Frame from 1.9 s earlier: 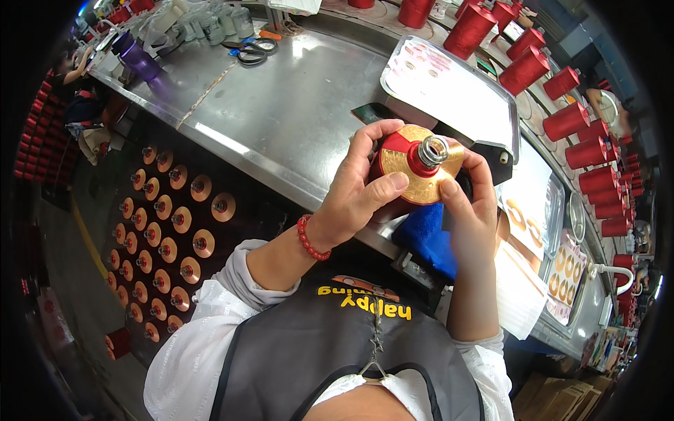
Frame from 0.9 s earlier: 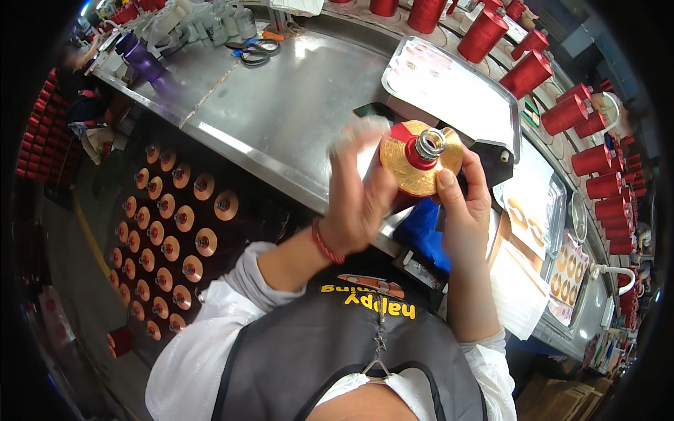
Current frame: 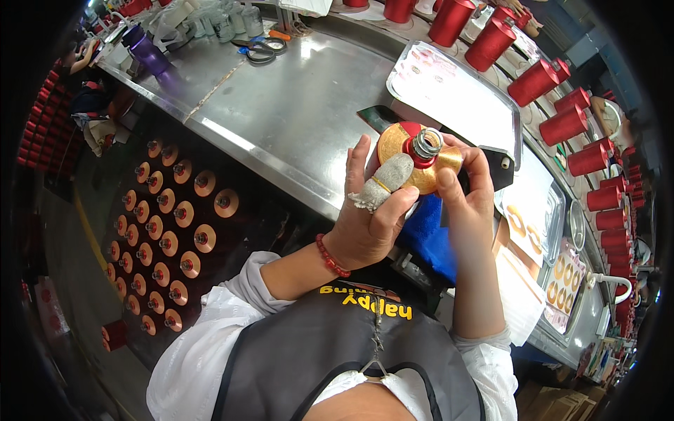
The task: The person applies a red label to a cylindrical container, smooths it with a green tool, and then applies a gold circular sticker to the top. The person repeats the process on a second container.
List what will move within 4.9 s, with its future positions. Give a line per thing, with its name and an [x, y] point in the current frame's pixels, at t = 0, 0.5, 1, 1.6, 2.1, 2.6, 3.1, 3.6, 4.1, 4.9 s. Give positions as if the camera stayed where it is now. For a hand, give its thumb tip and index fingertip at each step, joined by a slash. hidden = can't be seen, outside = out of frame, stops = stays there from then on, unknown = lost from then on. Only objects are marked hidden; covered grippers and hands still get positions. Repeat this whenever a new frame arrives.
left hand: [406, 199]/[413, 191] [412, 199]/[411, 169] [417, 203]/[426, 192] [418, 193]/[402, 162] [401, 192]/[385, 151] [410, 170]/[389, 133] [415, 175]/[401, 144] [422, 189]/[412, 159] [414, 176]/[396, 135] [395, 154]/[389, 116]
right hand: [440, 169]/[443, 157] [434, 172]/[442, 149] [441, 161]/[442, 147] [438, 162]/[441, 145] [446, 159]/[446, 151] [454, 155]/[455, 150] [453, 160]/[457, 149] [445, 170]/[454, 157] [448, 165]/[453, 167] [456, 164]/[441, 143]

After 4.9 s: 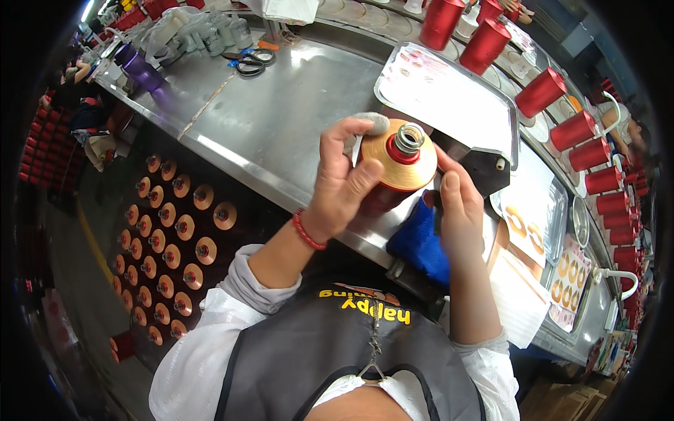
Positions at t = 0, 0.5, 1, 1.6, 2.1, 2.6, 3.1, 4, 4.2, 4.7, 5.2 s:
green scraper with black grip: hidden hidden hidden hidden hidden hidden hidden [442, 191] [396, 218] [443, 157] [438, 120]
left hand: [378, 164]/[371, 125] [393, 174]/[385, 129] [386, 167]/[386, 123] [380, 182]/[371, 130] [387, 170]/[369, 123] [385, 170]/[368, 120] [392, 200]/[408, 187] [398, 208]/[368, 119] [400, 206]/[370, 116] [389, 212]/[373, 118] [392, 202]/[389, 127]
right hand: [445, 170]/[430, 148] [415, 186]/[431, 142] [422, 181]/[431, 143] [431, 168]/[420, 135] [420, 169]/[419, 132] [416, 170]/[420, 133] [432, 164]/[417, 135] [435, 187]/[435, 171] [414, 214]/[404, 199] [443, 133]/[452, 124] [418, 108]/[424, 95]

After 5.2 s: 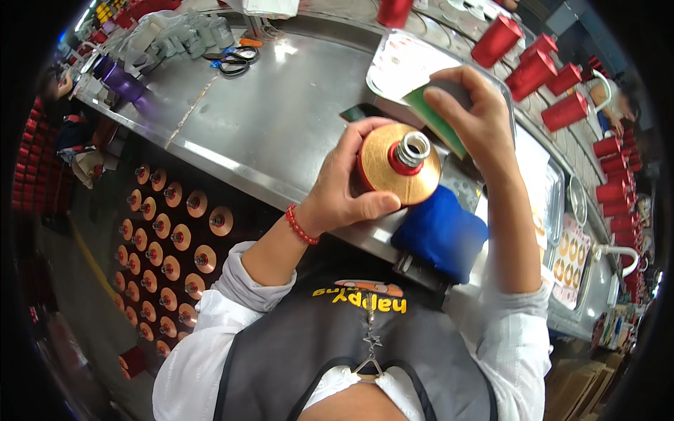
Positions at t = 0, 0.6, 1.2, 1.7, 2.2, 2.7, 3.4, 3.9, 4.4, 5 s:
red cylindrical bottle: [393, 173] [385, 180] [392, 181] [394, 181] [397, 177] [401, 176] [404, 184] [402, 183] [410, 190] [389, 183]
gold ring sticker: [400, 166] [402, 171] [409, 174] [412, 170] [408, 167] [412, 165] [419, 178] [418, 176] [421, 181] [397, 170]
green scraper with black grip: [440, 113] [409, 103] [394, 113] [431, 110] [437, 207] [461, 190] [429, 125] [393, 98] [442, 137] [439, 171]
left hand: [401, 204]/[388, 122] [382, 202]/[395, 129] [395, 204]/[408, 132] [385, 201]/[407, 132] [407, 217]/[381, 133] [421, 210]/[375, 138] [410, 235]/[390, 132] [394, 202]/[429, 146] [406, 218]/[415, 169] [399, 222]/[371, 164]
right hand: [420, 102]/[423, 87] [392, 103]/[393, 87] [369, 113]/[371, 99] [416, 100]/[420, 97] [429, 215]/[441, 199] [453, 181]/[463, 173] [412, 112]/[416, 109] [384, 99]/[391, 90] [446, 119]/[438, 124] [425, 143]/[429, 142]

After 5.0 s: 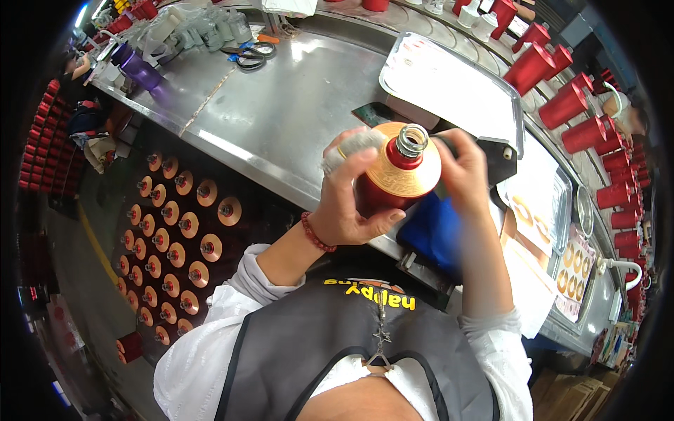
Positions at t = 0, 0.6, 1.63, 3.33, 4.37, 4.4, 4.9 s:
red cylindrical bottle: [394, 174] [401, 168] [464, 220] [443, 187] [445, 195] stops
green scraper with black grip: [444, 168] [416, 210] hidden hidden hidden hidden hidden
left hand: [402, 214]/[377, 153] [410, 206]/[374, 133] [495, 185]/[484, 186] [407, 236]/[417, 166] [411, 248]/[425, 187] [411, 248]/[427, 187] [413, 248]/[430, 194]
right hand: [432, 140]/[436, 140] [422, 236]/[434, 218] [483, 261]/[506, 229] [424, 256]/[465, 212] [480, 89]/[467, 84] [474, 83]/[461, 79] [429, 59]/[416, 56]

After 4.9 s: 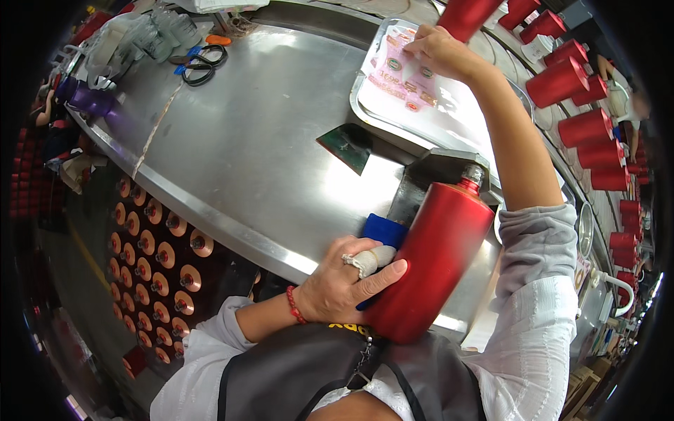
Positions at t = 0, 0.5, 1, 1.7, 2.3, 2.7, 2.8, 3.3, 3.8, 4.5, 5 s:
red cylindrical bottle: [432, 259] [433, 258] [429, 254] [428, 256] [428, 256] [424, 252] [424, 249] [422, 240] [426, 246] [427, 251] [428, 255]
clear printed label decal: [423, 72] [422, 71] [423, 66] [459, 55] [469, 94] [502, 111] [529, 133] [483, 294] [457, 262] [436, 250] [433, 258]
left hand: [389, 308]/[410, 265] [383, 303]/[411, 264] [381, 298]/[410, 262] [445, 39]/[442, 11] [480, 108]/[479, 51] [386, 322]/[395, 239] [390, 310]/[399, 239] [394, 308]/[400, 237] [418, 291]/[404, 203] [414, 299]/[402, 214] [416, 305]/[402, 213]
right hand: [418, 54]/[402, 48] [410, 51]/[395, 43] [388, 35]/[383, 27] [473, 29]/[477, 24] [479, 75]/[483, 72] [519, 96]/[526, 96] [545, 123]/[553, 125] [528, 293]/[534, 271] [487, 249]/[501, 243] [465, 218]/[480, 219] [467, 225]/[480, 228]

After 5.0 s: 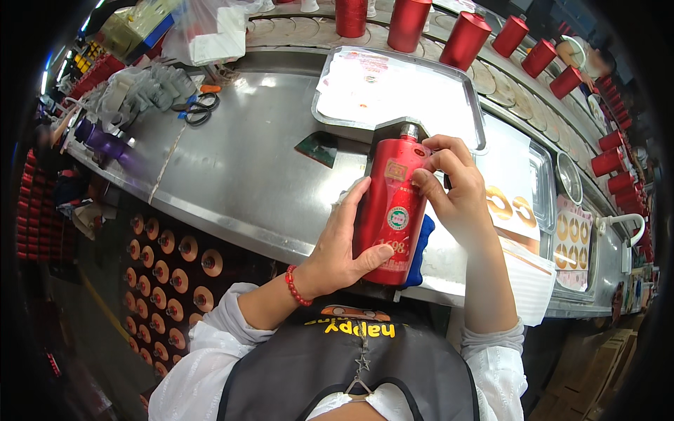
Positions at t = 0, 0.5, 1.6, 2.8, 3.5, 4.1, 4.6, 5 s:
clear printed label decal: [398, 210] [491, 160] [480, 196] [397, 216] stops
left hand: [391, 253]/[364, 181] [352, 247]/[353, 188] [349, 223]/[354, 174] [403, 223]/[403, 165] [402, 222]/[404, 163] [383, 261]/[401, 181] [381, 261]/[401, 182] unknown
right hand: [416, 173]/[429, 173] [517, 139]/[519, 141] [523, 185]/[528, 180] [414, 197]/[421, 163] [413, 201]/[418, 165] [399, 245]/[415, 188] [399, 251]/[416, 186] [399, 244]/[411, 189]

